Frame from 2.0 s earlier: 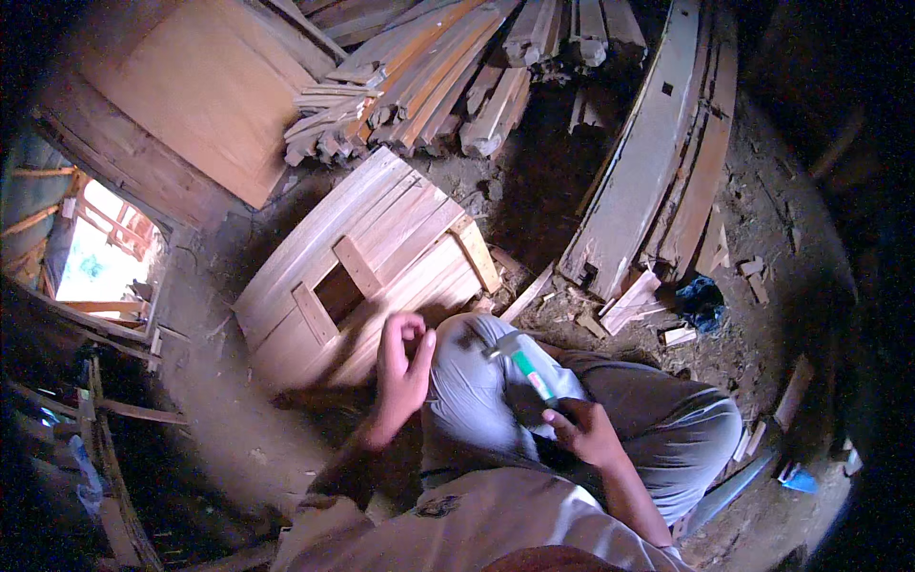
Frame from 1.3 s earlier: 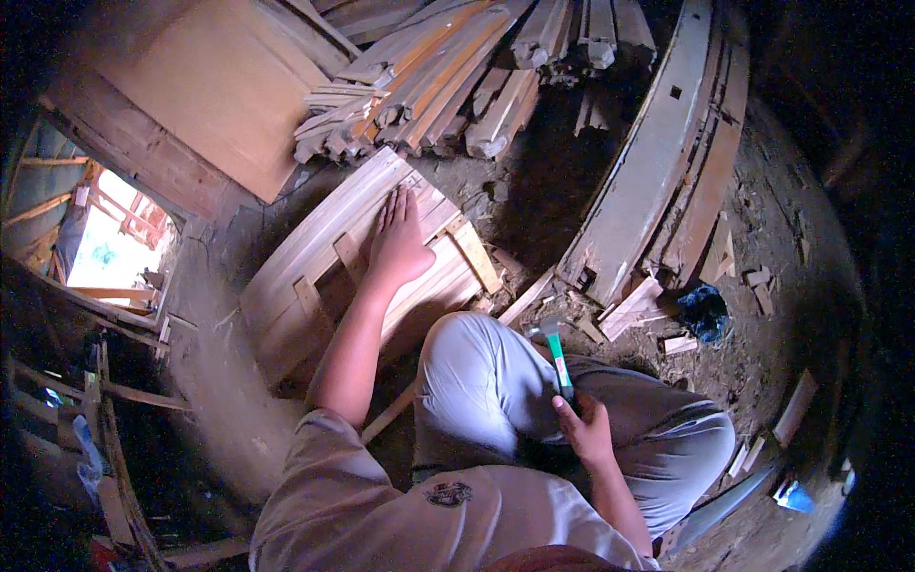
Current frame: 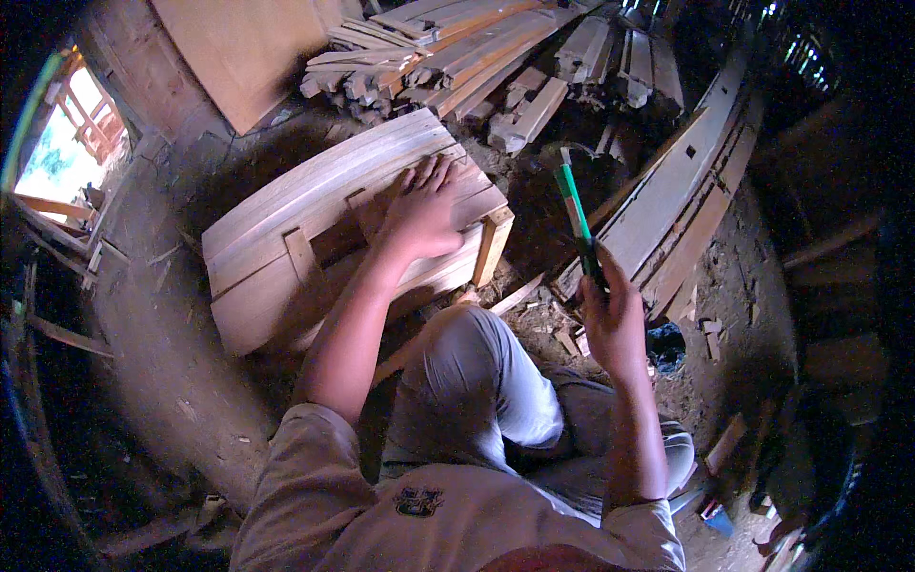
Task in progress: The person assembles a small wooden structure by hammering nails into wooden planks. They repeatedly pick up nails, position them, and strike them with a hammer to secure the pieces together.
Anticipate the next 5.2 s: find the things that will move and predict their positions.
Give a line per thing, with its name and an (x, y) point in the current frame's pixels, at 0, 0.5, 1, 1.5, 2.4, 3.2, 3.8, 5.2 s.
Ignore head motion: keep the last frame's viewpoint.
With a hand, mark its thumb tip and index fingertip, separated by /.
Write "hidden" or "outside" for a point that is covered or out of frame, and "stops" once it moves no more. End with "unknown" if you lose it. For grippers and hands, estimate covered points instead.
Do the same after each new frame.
green-handled claw hammer: (578, 217) (527, 213) (489, 224) (492, 228) (517, 231) (668, 359) (610, 355) (583, 377)
left hand: (448, 226)/(450, 162) (455, 235)/(447, 161) (435, 235)/(439, 165) (438, 235)/(445, 162) (462, 236)/(451, 163) (497, 225)/(458, 157) (480, 225)/(451, 157) (412, 166)/(402, 153)
right hand: (587, 283)/(593, 247) (536, 257)/(538, 233) (500, 269)/(499, 245) (502, 271)/(500, 251) (525, 276)/(527, 253) (661, 401)/(667, 380) (603, 407)/(612, 382) (574, 422)/(579, 401)

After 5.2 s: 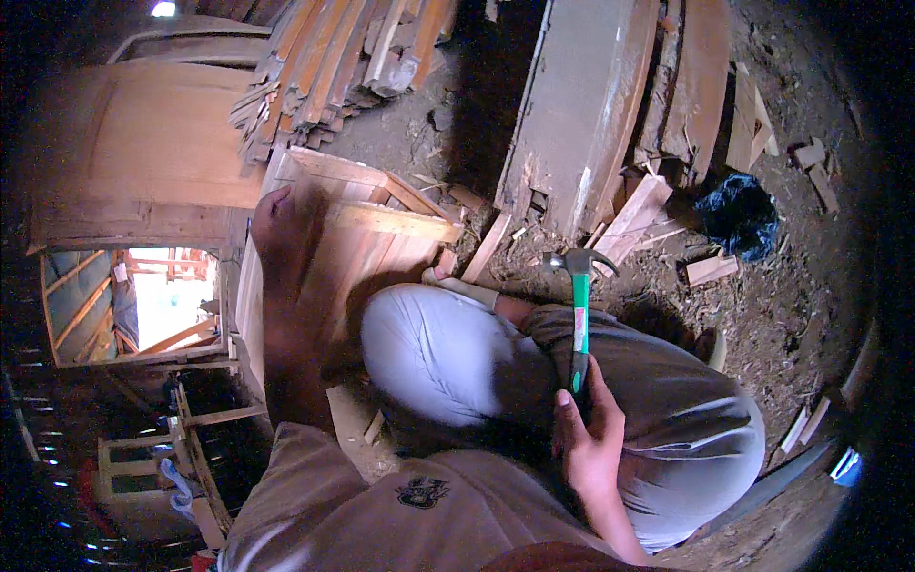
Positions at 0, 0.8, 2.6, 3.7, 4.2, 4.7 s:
green-handled claw hammer: (580, 322) (584, 323) (339, 214) (334, 205) (263, 171) (242, 163)
small metal nail: hidden hidden (300, 166) (325, 152) (323, 150) (317, 153)
left hand: (295, 198)/(289, 190) (279, 185)/(281, 190) (306, 187)/(300, 172) (324, 152)/(326, 151) (322, 151)/(326, 153) (317, 155)/(322, 155)
right hand: (562, 396)/(585, 356) (565, 404)/(591, 362) (392, 266)/(368, 220) (380, 252)/(367, 207) (297, 200)/(282, 163) (286, 205)/(275, 166)

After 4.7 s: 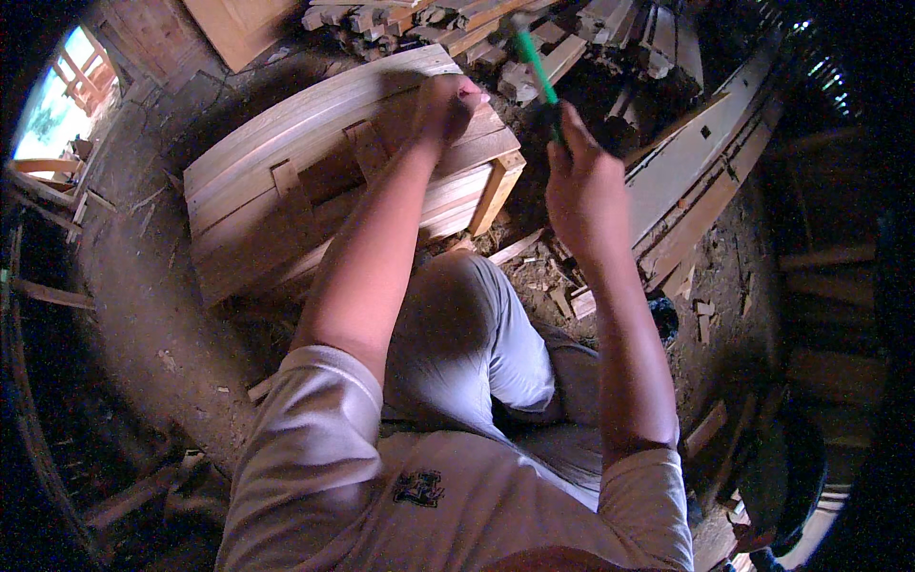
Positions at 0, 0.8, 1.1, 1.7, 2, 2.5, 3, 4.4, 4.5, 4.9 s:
green-handled claw hammer: (539, 71) (548, 66) (533, 73) (524, 92) (523, 104) (549, 70) (533, 80) (611, 284) (607, 289) (597, 213)
left hand: (487, 99)/(480, 99) (485, 100)/(476, 98) (486, 101)/(476, 101) (483, 101)/(471, 101) (483, 98)/(472, 97) (485, 100)/(472, 98) (484, 100)/(474, 97) (465, 173)/(436, 102) (466, 173)/(439, 102) (468, 183)/(448, 107)
right hand: (556, 148)/(561, 112) (561, 145)/(568, 105) (554, 151)/(559, 111) (547, 168)/(552, 129) (547, 174)/(549, 135) (554, 161)/(559, 116) (551, 160)/(557, 117) (606, 345)/(620, 316) (601, 349)/(614, 321) (601, 286)/(610, 249)

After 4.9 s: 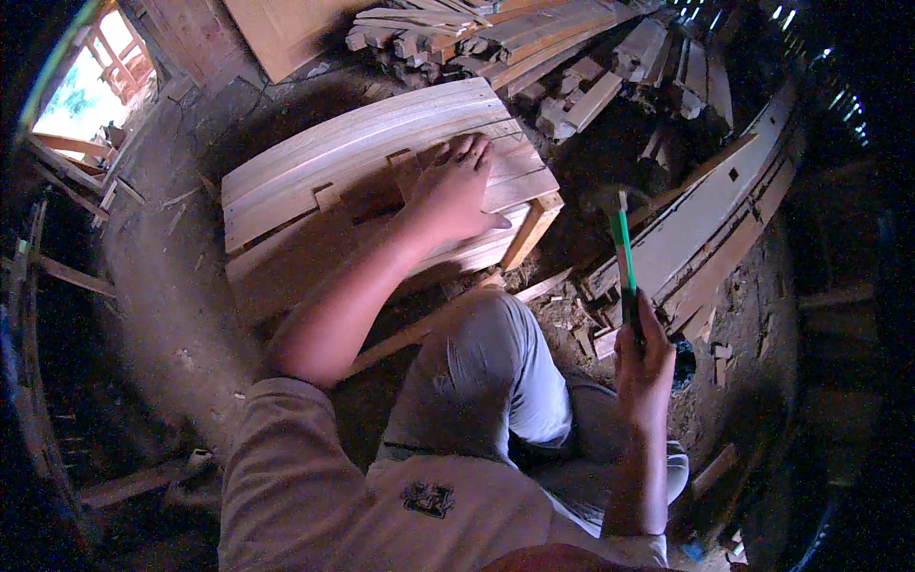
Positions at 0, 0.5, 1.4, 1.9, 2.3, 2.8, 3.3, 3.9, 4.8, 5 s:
green-handled claw hammer: (626, 257) (583, 227) (583, 229) (596, 176) (597, 94) (604, 99) (571, 153) (616, 112) (554, 165) (592, 131)
left hand: (502, 219)/(487, 142) (502, 219)/(484, 142) (494, 202)/(479, 140) (465, 213)/(480, 143) stops
right hand: (625, 329)/(636, 293) (601, 296)/(607, 257) (598, 299)/(605, 264) (615, 260)/(618, 216) (613, 196)/(620, 143) (606, 204)/(614, 146) (605, 218)/(607, 161) (614, 211)/(624, 153) (590, 237)/(590, 181) (599, 216)/(610, 163)

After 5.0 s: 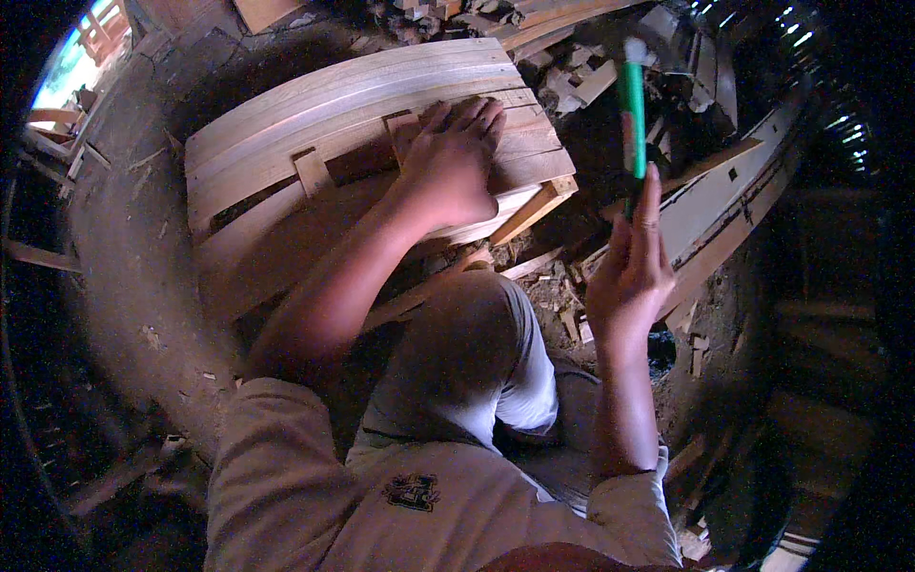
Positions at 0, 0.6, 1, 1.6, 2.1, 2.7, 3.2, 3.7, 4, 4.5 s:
green-handled claw hammer: (633, 126) (600, 137) (647, 120) (635, 120) (582, 147) (589, 146) (658, 122) (646, 104) (636, 102) (579, 147)
right hand: (625, 216)/(650, 165) (630, 202)/(636, 166) (637, 200)/(654, 160) (627, 203)/(644, 160) (620, 206)/(635, 159) (619, 213)/(627, 167) (623, 213)/(638, 165) (630, 203)/(647, 152) (629, 209)/(641, 153) (612, 215)/(618, 166)

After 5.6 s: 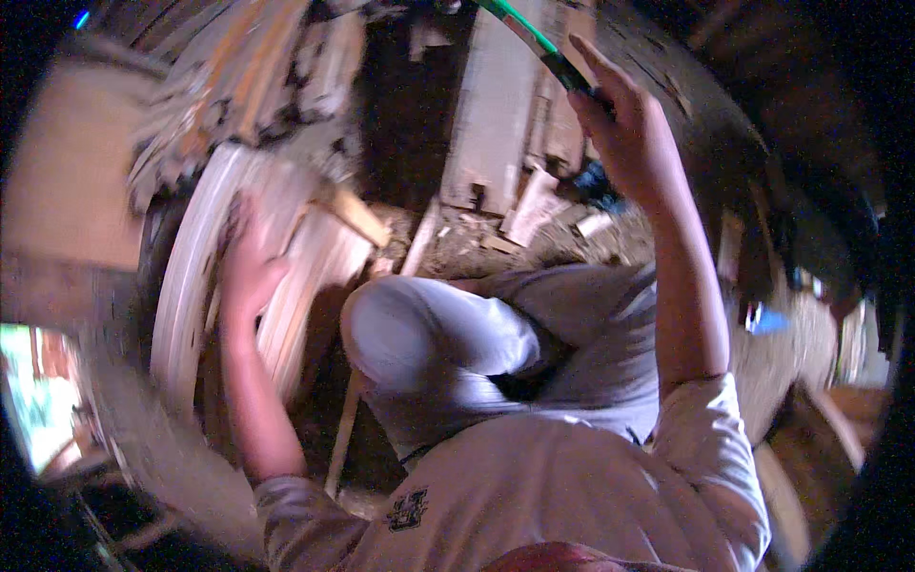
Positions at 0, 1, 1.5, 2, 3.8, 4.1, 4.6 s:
green-handled claw hammer: (532, 37) (690, 159) (692, 158) (698, 154) stops
left hand: (273, 255)/(248, 192) (587, 180)/(589, 180) (600, 186)/(601, 182) (616, 196)/(607, 191) (599, 169)/(596, 171) (589, 182)/(587, 181) (601, 183)/(596, 184)
right hand: (573, 98)/(570, 58) (674, 162)/(670, 176) (681, 161)/(674, 172) (683, 163)/(679, 177) stops

